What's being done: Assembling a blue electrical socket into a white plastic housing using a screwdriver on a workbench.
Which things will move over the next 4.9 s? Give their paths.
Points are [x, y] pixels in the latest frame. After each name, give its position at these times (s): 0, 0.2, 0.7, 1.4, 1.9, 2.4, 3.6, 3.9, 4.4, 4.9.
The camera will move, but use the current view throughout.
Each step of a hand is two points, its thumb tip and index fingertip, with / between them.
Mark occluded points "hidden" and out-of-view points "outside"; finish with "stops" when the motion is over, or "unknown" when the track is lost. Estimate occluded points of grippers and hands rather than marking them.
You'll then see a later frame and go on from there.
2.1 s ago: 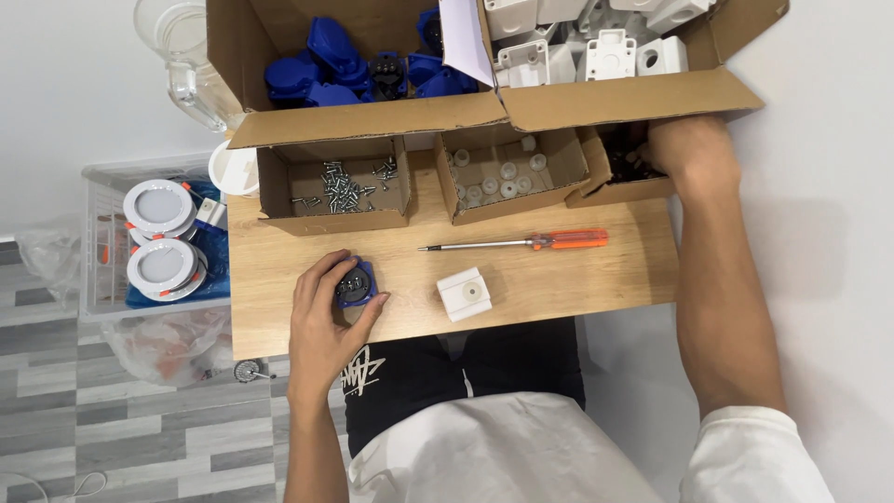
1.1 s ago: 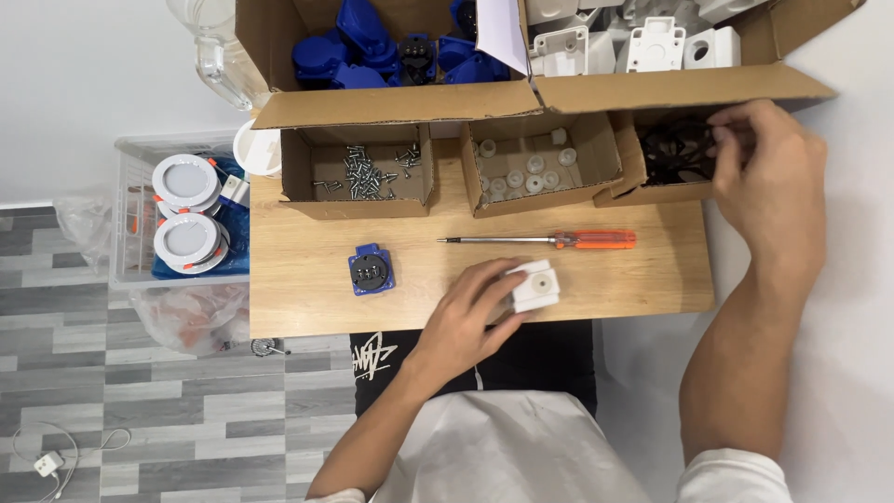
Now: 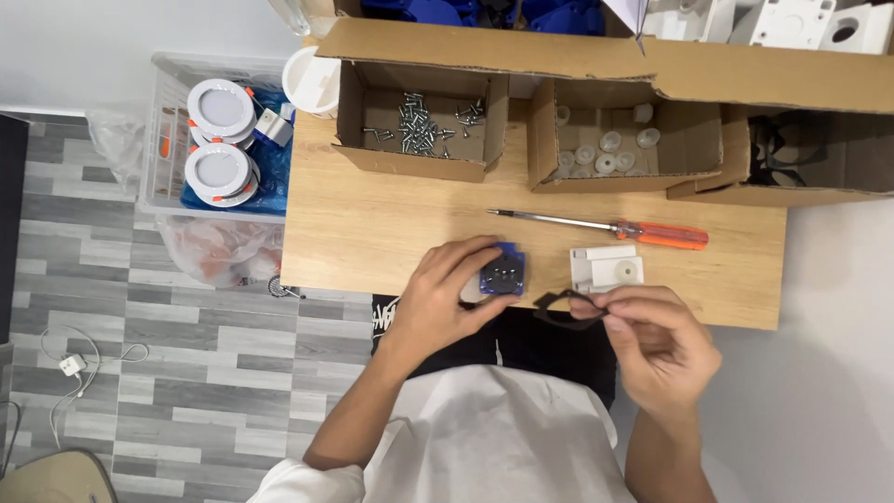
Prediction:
blue electrical socket: [501, 270] [511, 268] [515, 265] [516, 264] [517, 265] [517, 264] [516, 267] [517, 271] [512, 276] [509, 288]
black rubber gasket: [570, 309] [564, 300] [521, 295] [515, 261] [516, 262] [516, 262] [514, 267] [515, 273] [510, 280] [507, 292]
left hand: [515, 295]/[500, 252] [528, 309]/[502, 251] [503, 293]/[508, 292] [500, 274]/[509, 268] [502, 275]/[509, 267] [509, 281]/[509, 264] [508, 291]/[498, 291] [512, 296]/[502, 271] [502, 296]/[500, 263] [495, 288]/[496, 278]
right hand: [608, 318]/[614, 310] [596, 316]/[604, 310] [543, 303]/[547, 297] [534, 283]/[528, 274] [534, 280]/[527, 269] [533, 283]/[527, 270] [532, 292]/[525, 284] [548, 281]/[540, 261] [530, 274]/[527, 268] [528, 286]/[529, 279]

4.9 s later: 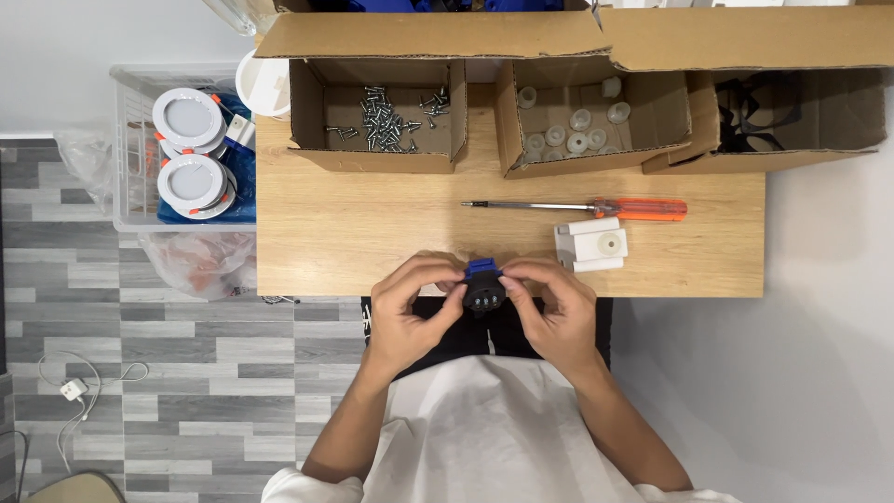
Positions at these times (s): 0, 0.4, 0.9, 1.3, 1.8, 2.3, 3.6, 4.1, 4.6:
blue electrical socket: [482, 284] [486, 285] [483, 300] [464, 301] [453, 273] [509, 270] [541, 276] [538, 276] [532, 274]
white plastic housing: [591, 245] [591, 245] [591, 245] [590, 249] [539, 271] [538, 271] [544, 277] [536, 279] [526, 277]
black rubber gasket: [482, 286] [488, 288] [484, 301] [467, 302] [458, 273] hidden hidden hidden hidden
left hand: [469, 284]/[468, 275] [489, 327]/[473, 261] [486, 335]/[463, 268] [477, 335]/[447, 274] [452, 303]/[443, 246] [514, 306]/[506, 252] [542, 306]/[547, 267] [551, 310]/[552, 266] [544, 310]/[537, 254]
right hand: [504, 279]/[504, 272] [512, 273]/[511, 262] [529, 289]/[529, 279] [578, 277]/[583, 219] [528, 298]/[540, 235] [522, 301]/[535, 232] [525, 300]/[537, 236] [629, 235]/[634, 192] [642, 233]/[649, 198]

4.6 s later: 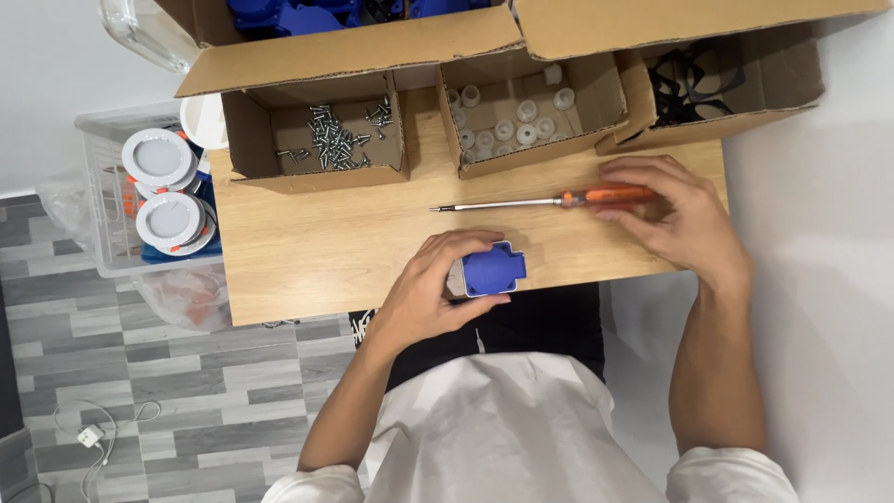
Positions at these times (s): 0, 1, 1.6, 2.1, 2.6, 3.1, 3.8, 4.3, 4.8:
orange-handled screwdriver: [560, 201] [677, 210] [592, 221] [569, 217] [560, 229] [551, 228] [566, 241] [554, 226] [565, 256]
right hand: [600, 214]/[601, 178] [820, 187]/outside [631, 219]/[673, 114] [539, 213]/[556, 141] [541, 230]/[519, 158] [524, 241]/[527, 177] [638, 225]/[531, 187] [484, 216]/[518, 133] [613, 249]/[536, 213]

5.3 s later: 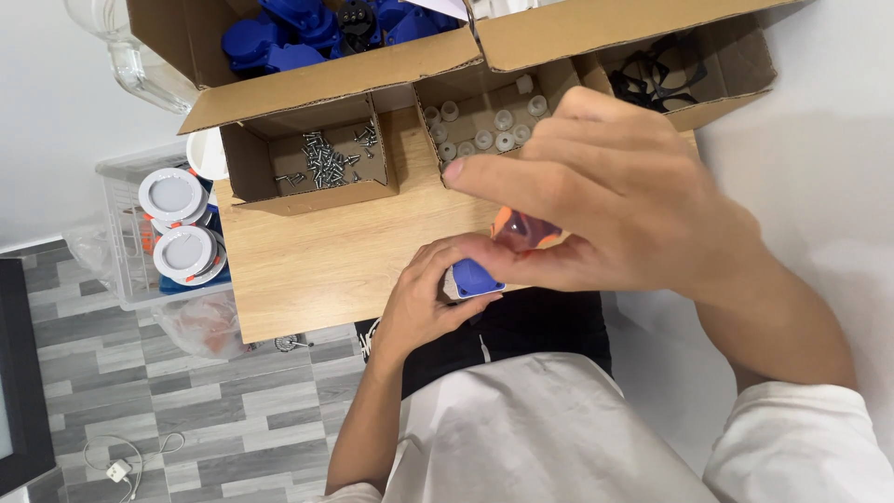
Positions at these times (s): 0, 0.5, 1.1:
orange-handled screwdriver: [515, 233] [518, 256] [507, 239]
right hand: [457, 226]/[459, 180] [546, 265]/[461, 223] [429, 266]/[472, 192]

